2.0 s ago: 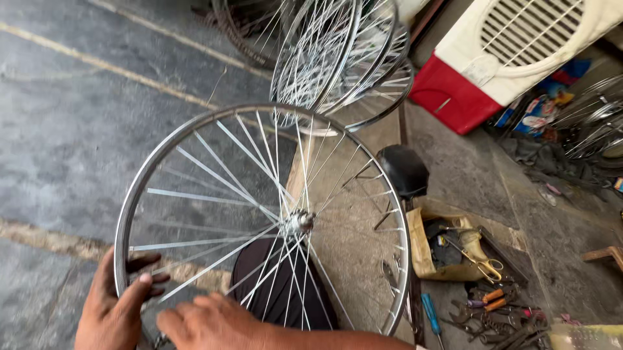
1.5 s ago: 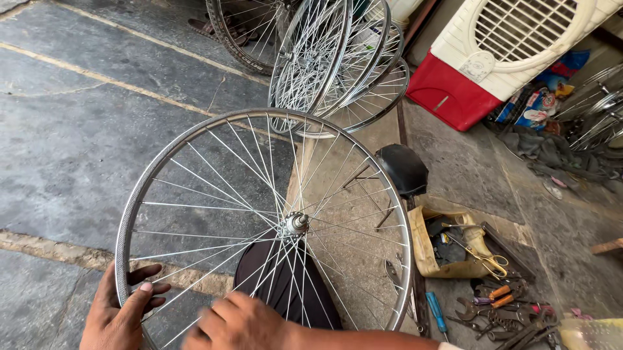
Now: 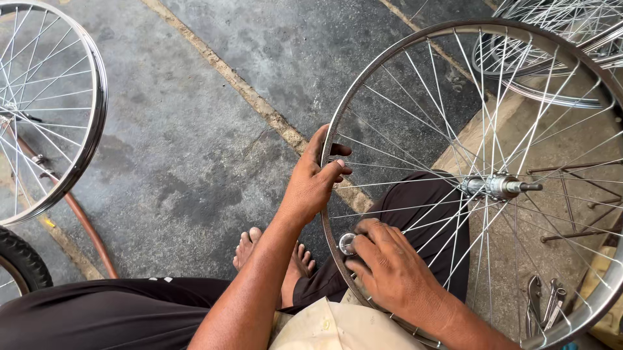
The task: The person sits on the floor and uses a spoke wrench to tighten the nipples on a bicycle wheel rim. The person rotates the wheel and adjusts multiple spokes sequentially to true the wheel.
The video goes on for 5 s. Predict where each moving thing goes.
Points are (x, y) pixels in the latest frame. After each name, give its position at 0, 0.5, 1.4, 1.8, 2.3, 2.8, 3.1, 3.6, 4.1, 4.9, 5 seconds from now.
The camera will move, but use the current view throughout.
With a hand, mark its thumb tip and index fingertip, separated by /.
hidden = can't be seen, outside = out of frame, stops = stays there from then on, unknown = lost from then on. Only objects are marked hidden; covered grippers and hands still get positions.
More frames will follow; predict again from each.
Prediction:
right hand: (351, 266)/(357, 243) (350, 266)/(352, 237) (344, 252)/(342, 240) (355, 249)/(352, 226) (354, 254)/(353, 234) (349, 256)/(350, 230) (355, 259)/(347, 232) (354, 249)/(355, 238) (350, 248)/(352, 244) (373, 244)/(363, 228) (373, 249)/(362, 231)

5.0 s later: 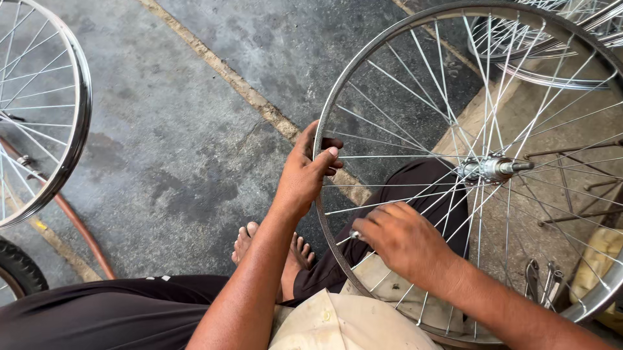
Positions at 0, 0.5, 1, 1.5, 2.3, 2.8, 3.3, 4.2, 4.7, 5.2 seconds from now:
silver spoked bicycle wheel: (487, 169) (490, 169) (491, 168) (488, 170) (482, 170) (481, 170) (475, 174) (478, 174) (487, 169) (487, 166)
small round metal spoke wrench: (355, 234) (349, 245) (349, 243) (342, 232) (337, 220) (341, 221) (340, 224) (345, 218) (350, 250) (349, 251)
right hand: (367, 239)/(356, 222) (354, 255)/(350, 226) (356, 249)/(349, 226) (351, 239)/(352, 226) (342, 226)/(342, 211) (353, 241)/(353, 217) (346, 247)/(346, 223) (350, 230)/(351, 224) (357, 247)/(351, 235) (357, 260)/(345, 230)

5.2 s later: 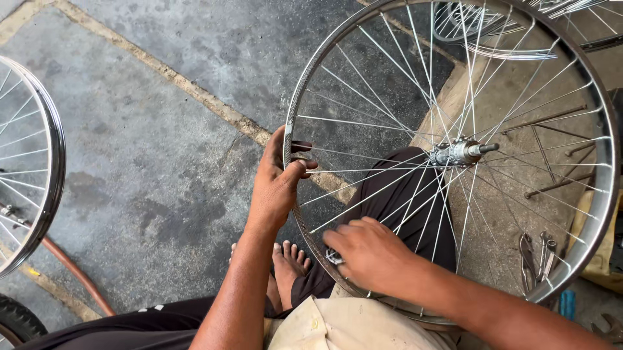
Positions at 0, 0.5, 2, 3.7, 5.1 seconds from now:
silver spoked bicycle wheel: (457, 154) (458, 155) (459, 159) (428, 166) hidden
left hand: (300, 166)/(288, 126) (302, 165)/(289, 126) (303, 169)/(290, 130) (370, 123)/(336, 97) unknown
right hand: (343, 263)/(328, 235) (348, 270)/(339, 243) (344, 262)/(334, 232) (402, 224)/(403, 206) (371, 215)/(370, 205)

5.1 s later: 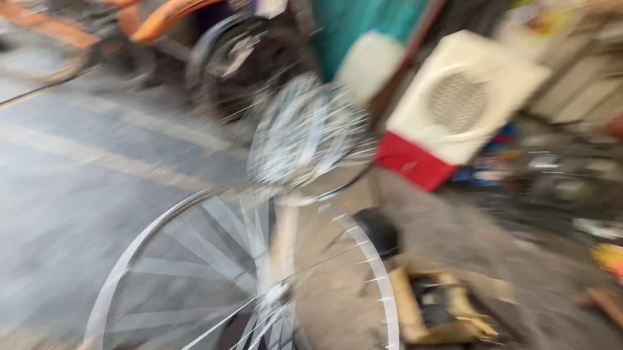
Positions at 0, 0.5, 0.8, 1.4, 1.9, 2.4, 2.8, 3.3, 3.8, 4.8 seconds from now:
right hand: outside/(232, 349) outside outside outside outside outside outside outside outside outside

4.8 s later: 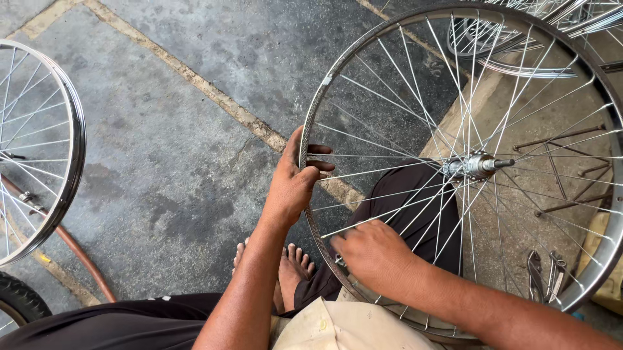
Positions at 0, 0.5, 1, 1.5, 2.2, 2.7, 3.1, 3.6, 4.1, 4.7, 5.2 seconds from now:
small round metal spoke wrench: (341, 260) (340, 259) (345, 251) (327, 195) (329, 230) stops
right hand: (351, 261)/(341, 242) (352, 257)/(345, 245) (359, 266)/(350, 255) (336, 213)/(331, 204) (335, 241)/(333, 224) (337, 242)/(333, 218) (332, 248)/(331, 226) (341, 232)/(332, 211) (346, 219)/(334, 205) (343, 232)/(332, 210) (338, 244)/(336, 223)

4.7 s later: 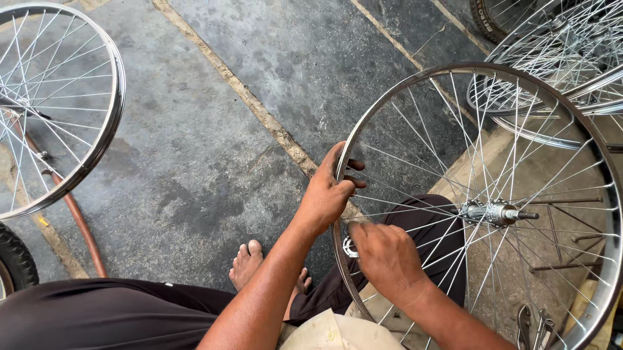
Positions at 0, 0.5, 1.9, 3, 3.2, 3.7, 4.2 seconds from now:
small round metal spoke wrench: (351, 246) (352, 244) (350, 247) (360, 269) stops
right hand: (360, 248)/(354, 225) (357, 259)/(359, 238) (356, 246)/(354, 234) (365, 269)/(365, 259) (362, 281)/(361, 263) (364, 290)/(364, 258) (360, 283)/(363, 248)

